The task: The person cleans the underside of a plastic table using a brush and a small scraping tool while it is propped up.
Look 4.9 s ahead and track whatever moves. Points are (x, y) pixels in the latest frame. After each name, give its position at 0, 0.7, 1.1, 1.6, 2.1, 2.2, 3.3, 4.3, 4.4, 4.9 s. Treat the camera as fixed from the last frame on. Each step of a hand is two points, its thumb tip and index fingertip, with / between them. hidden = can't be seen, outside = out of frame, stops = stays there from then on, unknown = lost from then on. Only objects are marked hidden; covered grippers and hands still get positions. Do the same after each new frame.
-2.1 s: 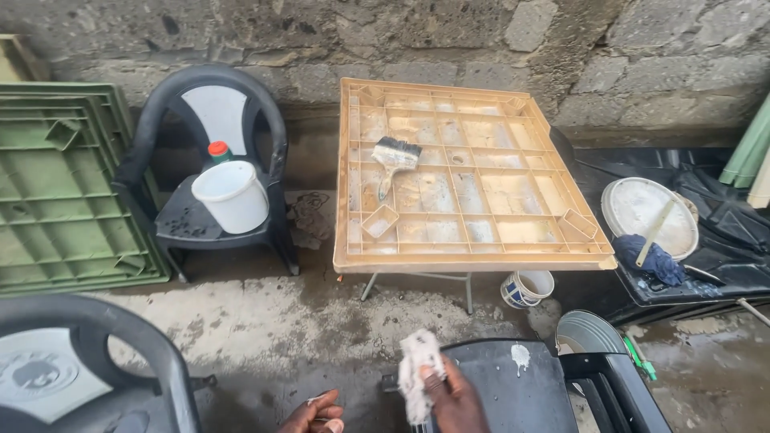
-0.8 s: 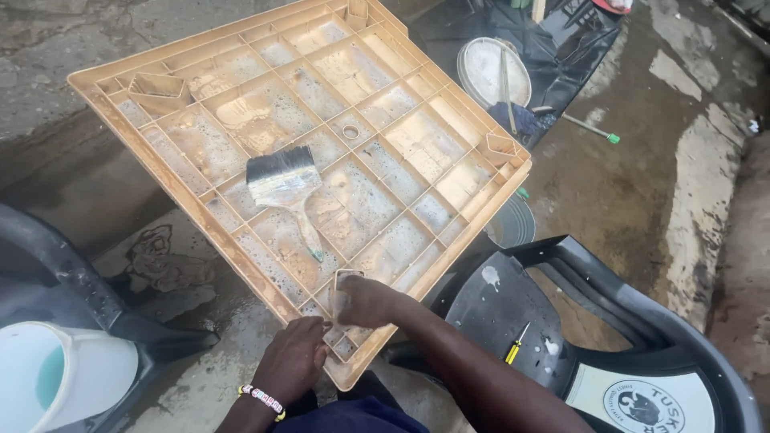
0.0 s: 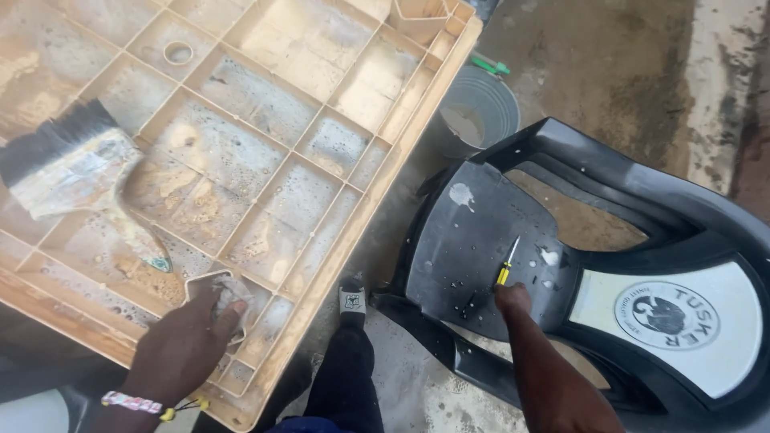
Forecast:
wet gray cloth rag: (229, 295) (238, 323) (202, 324) (210, 326) (200, 324) (194, 337) (210, 321) stops
yellow-handled screwdriver: (505, 269) (331, 304) (297, 314) (247, 328) (186, 345) (175, 383) hidden (224, 335) (224, 338) hidden
left hand: (244, 306)/(226, 306) (212, 363)/(232, 333) (193, 372)/(196, 335) (196, 375)/(203, 341) (187, 368)/(197, 333) (182, 370)/(193, 333) (181, 363)/(208, 345) (173, 370)/(207, 346) (176, 369)/(208, 346) (182, 377)/(209, 340)
right hand: (500, 287)/(516, 288) (355, 316)/(343, 291) (205, 337)/(216, 319) (211, 351)/(225, 333) (167, 366)/(203, 333) (157, 385)/(193, 349) (180, 352)/(206, 328) (211, 350)/(222, 330) (208, 347)/(225, 327) (181, 354)/(198, 330)

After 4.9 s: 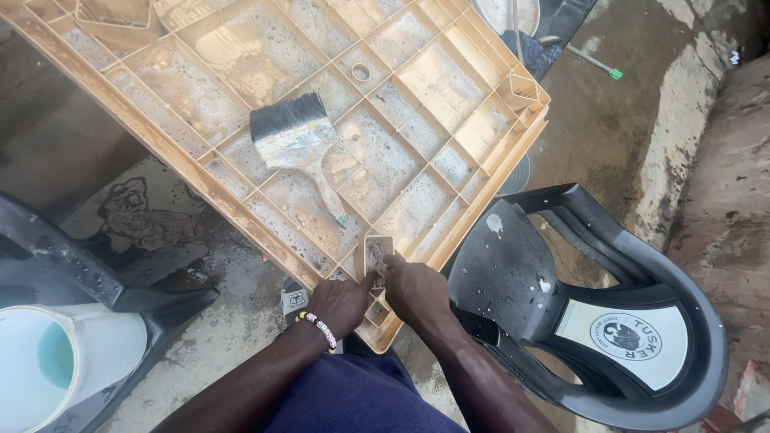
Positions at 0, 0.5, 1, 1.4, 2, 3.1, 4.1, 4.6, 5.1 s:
right hand: (390, 278)/(385, 267) (395, 289)/(392, 286) (390, 273)/(384, 261) (396, 278)/(386, 270) (387, 274)/(385, 266) (403, 282)/(393, 268) (394, 286)/(394, 283) (396, 274)/(394, 266) (402, 289)/(394, 275)

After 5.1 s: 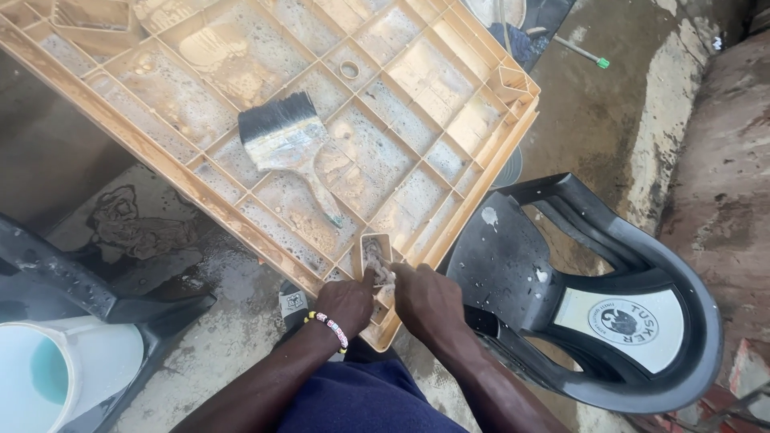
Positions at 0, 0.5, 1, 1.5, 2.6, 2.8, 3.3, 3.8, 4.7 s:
left hand: (369, 300)/(369, 272) (371, 301)/(369, 271) (372, 303)/(368, 272) (374, 304)/(369, 271) (367, 301)/(373, 277) (370, 288)/(372, 281) (356, 241)/(357, 244) (361, 237)/(360, 235) (381, 248)/(374, 245)
right hand: (402, 286)/(393, 272) (397, 271)/(390, 262) (402, 277)/(392, 265) (397, 281)/(386, 268) (384, 272)/(390, 267) (387, 261)/(399, 259) (396, 251)/(394, 254) (407, 253)/(408, 251) (420, 260)/(418, 259)

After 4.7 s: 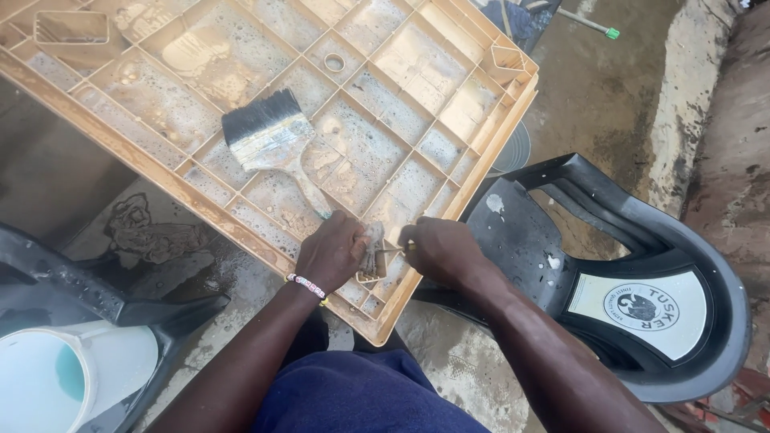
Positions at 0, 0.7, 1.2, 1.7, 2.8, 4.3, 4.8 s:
wet gray cloth rag: (372, 245) (369, 238) (384, 253) (388, 243) (372, 267) stops
yellow-handled screwdriver: (403, 247) (427, 263) (435, 270) (401, 259) (397, 265) hidden hidden
left hand: (367, 240)/(361, 238) (383, 265)/(379, 266) (387, 257)/(383, 256) (374, 223)/(374, 223) (367, 286)/(359, 283) (360, 284)/(358, 283) (366, 291)/(363, 283)
right hand: (408, 251)/(407, 250) (430, 269)/(428, 265) (440, 272)/(435, 267) (401, 272)/(400, 273) (403, 268)/(393, 272) (392, 263)/(387, 252) (393, 265)/(391, 262)

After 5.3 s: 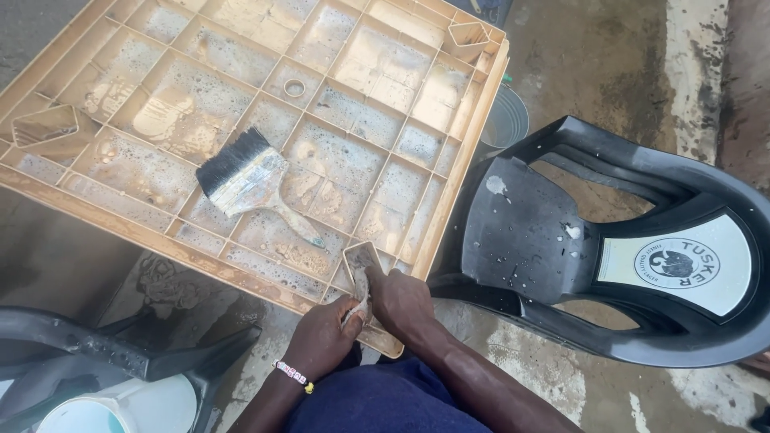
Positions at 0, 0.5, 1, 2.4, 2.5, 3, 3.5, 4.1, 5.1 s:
wet gray cloth rag: (360, 291) (357, 291) (355, 293) (350, 291) (353, 286) (364, 253) (358, 247) hidden (352, 257)
yellow-handled screwdriver: hidden hidden hidden hidden hidden (418, 287) (432, 276) (429, 283) (391, 252)
left hand: (358, 315)/(358, 311) (358, 317)/(354, 325) (353, 318)/(349, 322) (341, 311)/(343, 307) (343, 302)/(341, 304) (372, 261)/(365, 244) (383, 269)/(375, 261) (378, 271)/(377, 279) (331, 266)/(331, 260)
right hand: (368, 276)/(376, 284) (369, 277)/(378, 290) (378, 285)/(368, 256) (381, 273)/(385, 272) (392, 267)/(388, 263) (414, 291)/(409, 281) (431, 287)/(426, 274) (426, 293)/(421, 278) (398, 263)/(390, 261)

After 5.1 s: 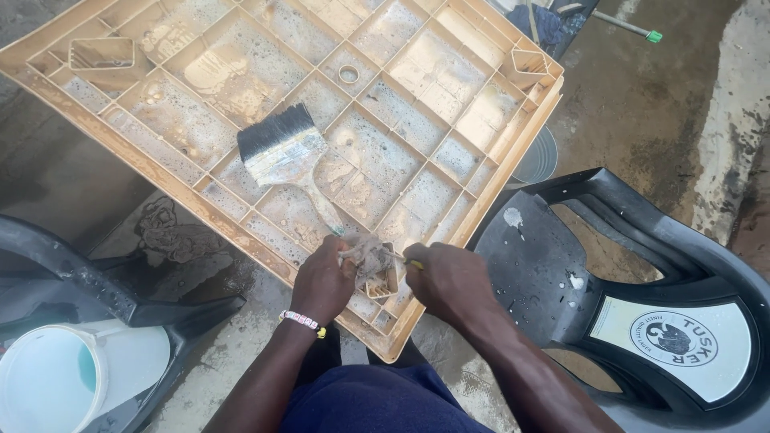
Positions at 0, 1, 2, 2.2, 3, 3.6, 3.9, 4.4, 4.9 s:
wet gray cloth rag: (367, 256) (356, 282) (369, 277) (367, 276) (374, 285) (357, 272) (316, 242) (331, 260) (282, 230)
yellow-handled screwdriver: (408, 261) (394, 273) (394, 284) (398, 284) (411, 282) (444, 275) (438, 291) (391, 291) (399, 281)
left hand: (345, 261)/(345, 255) (340, 289)/(337, 291) (363, 276)/(355, 236) (366, 273)/(361, 241) (358, 283)/(356, 275) (338, 276)/(337, 280) (300, 239)/(300, 229) (319, 271)/(314, 268) (245, 240)/(237, 234)
right hand: (413, 274)/(404, 270) (398, 276)/(387, 264) (392, 284)/(386, 277) (391, 279)/(386, 271) (406, 280)/(401, 279) (449, 278)/(440, 274) (445, 297)/(441, 285) (392, 294)/(388, 284) (397, 287)/(392, 276)

